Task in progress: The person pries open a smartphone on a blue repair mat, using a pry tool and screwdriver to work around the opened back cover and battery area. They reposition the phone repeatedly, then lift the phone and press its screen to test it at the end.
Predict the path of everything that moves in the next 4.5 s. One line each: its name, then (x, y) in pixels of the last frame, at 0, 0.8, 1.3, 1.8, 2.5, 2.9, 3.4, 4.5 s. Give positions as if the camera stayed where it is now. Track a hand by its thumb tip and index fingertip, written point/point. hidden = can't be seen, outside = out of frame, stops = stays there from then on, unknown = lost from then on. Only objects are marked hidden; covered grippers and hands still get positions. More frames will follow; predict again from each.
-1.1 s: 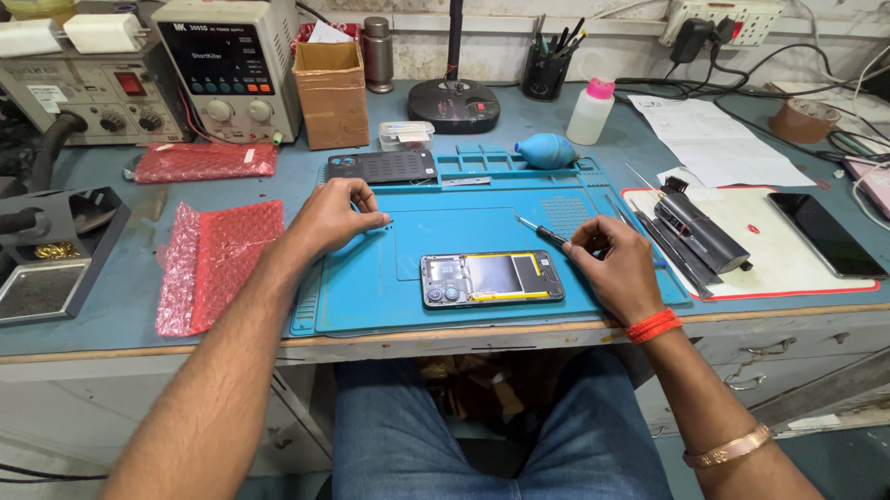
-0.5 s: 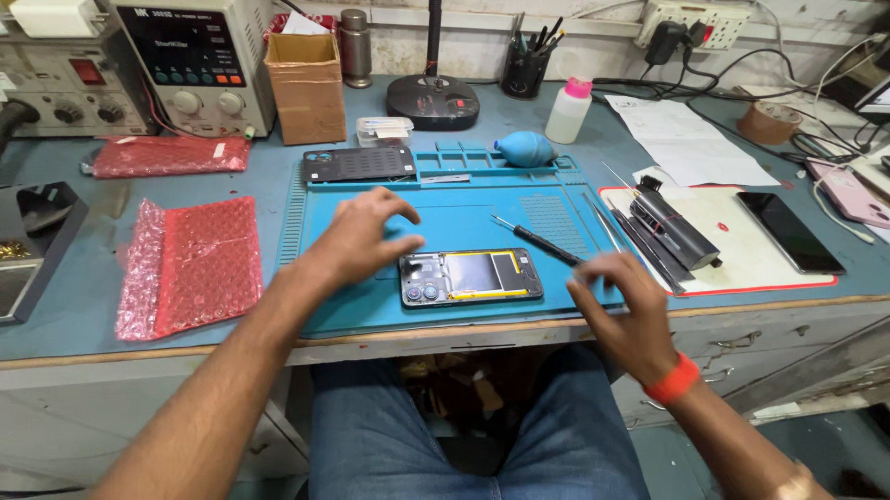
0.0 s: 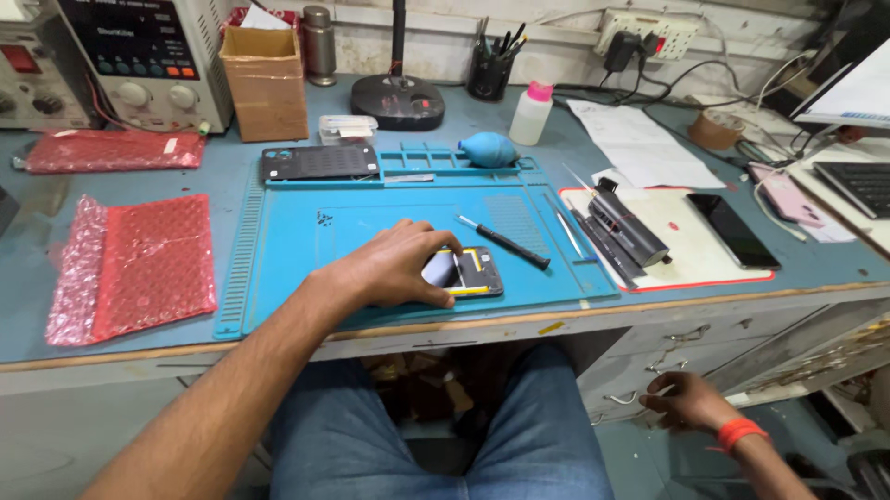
smartphone with back cover removed: (456, 274) (491, 230) (630, 331) (643, 342) (659, 358) (660, 356) (650, 351) (446, 223)
SIM ejector pin on a string: hidden hidden (683, 364) (732, 395) (740, 420) (726, 403) (713, 398) hidden
left hand: (446, 308)/(457, 254) (507, 269)/(509, 169) (665, 310)/(599, 249) (629, 289)/(678, 285) (618, 289)/(707, 315) (611, 287)/(709, 314) (599, 284)/(700, 317) (374, 171)/(479, 177)
right hand: (640, 399)/(649, 394) (663, 353)/(663, 351) (696, 372)/(686, 366) (771, 401)/(762, 395) (765, 409)/(757, 400) (753, 409)/(746, 398) (738, 399)/(733, 388) (502, 266)/(484, 246)

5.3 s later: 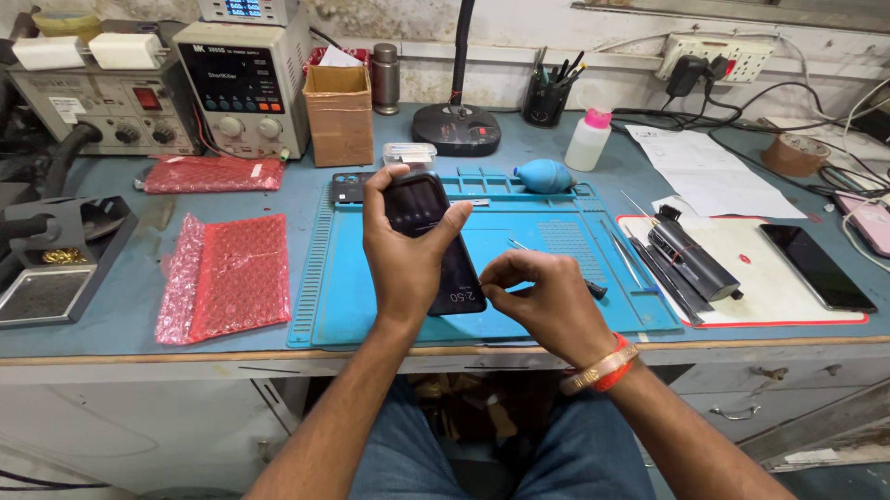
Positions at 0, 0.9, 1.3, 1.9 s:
smartphone with back cover removed: (439, 247) (446, 245) (422, 243) (292, 224)
small SIM card tray: hidden (491, 286) (498, 266) (408, 220)
left hand: (467, 206)/(411, 175) (475, 204)/(419, 171) (443, 198)/(387, 171) (251, 181)/(238, 172)
right hand: (486, 289)/(484, 277) (500, 294)/(481, 275) (511, 269)/(494, 257) (417, 220)/(419, 216)

